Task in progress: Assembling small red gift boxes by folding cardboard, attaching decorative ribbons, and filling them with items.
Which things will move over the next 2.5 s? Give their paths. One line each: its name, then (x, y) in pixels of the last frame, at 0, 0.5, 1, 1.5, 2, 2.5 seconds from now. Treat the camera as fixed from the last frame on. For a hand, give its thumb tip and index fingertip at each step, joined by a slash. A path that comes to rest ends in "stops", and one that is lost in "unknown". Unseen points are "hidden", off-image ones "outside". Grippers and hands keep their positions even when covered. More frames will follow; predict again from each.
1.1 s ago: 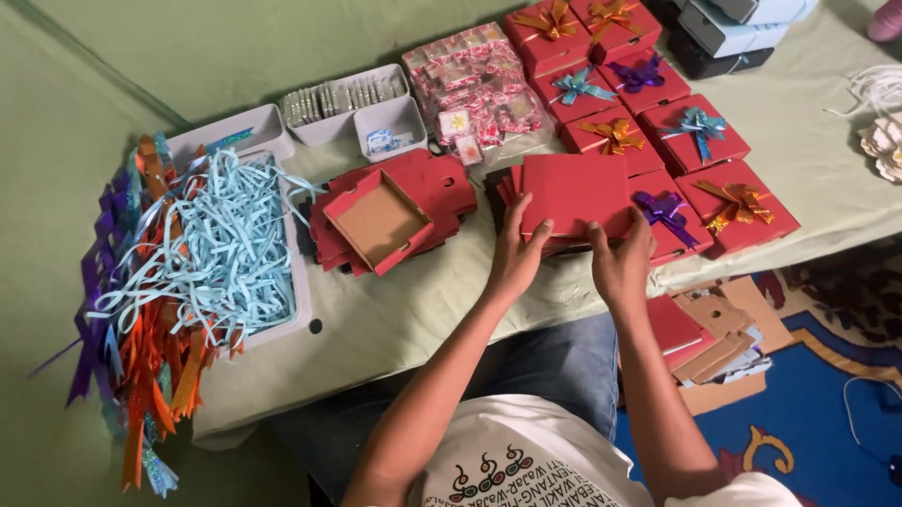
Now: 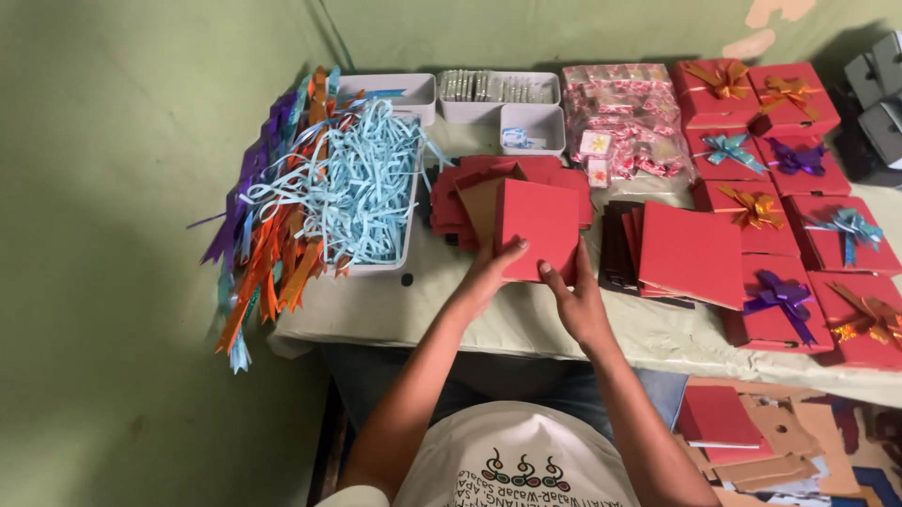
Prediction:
red cardboard box sleeve: (538, 230) (500, 216) (470, 200) (437, 177) (466, 195) (469, 199)
open red box tray with brown interior: (485, 208) (507, 208) (530, 208) (516, 242) (524, 280) (521, 281)
left hand: (543, 229)/(516, 216) (487, 219)/(490, 215) (462, 203)/(456, 201) (428, 176)/(430, 183) (460, 198)/(455, 200) (463, 210)/(457, 200)
right hand: (534, 250)/(574, 225) (531, 239)/(536, 229) (545, 225)/(557, 217) (563, 250)/(563, 247) (555, 304)/(558, 270) (555, 310)/(555, 266)

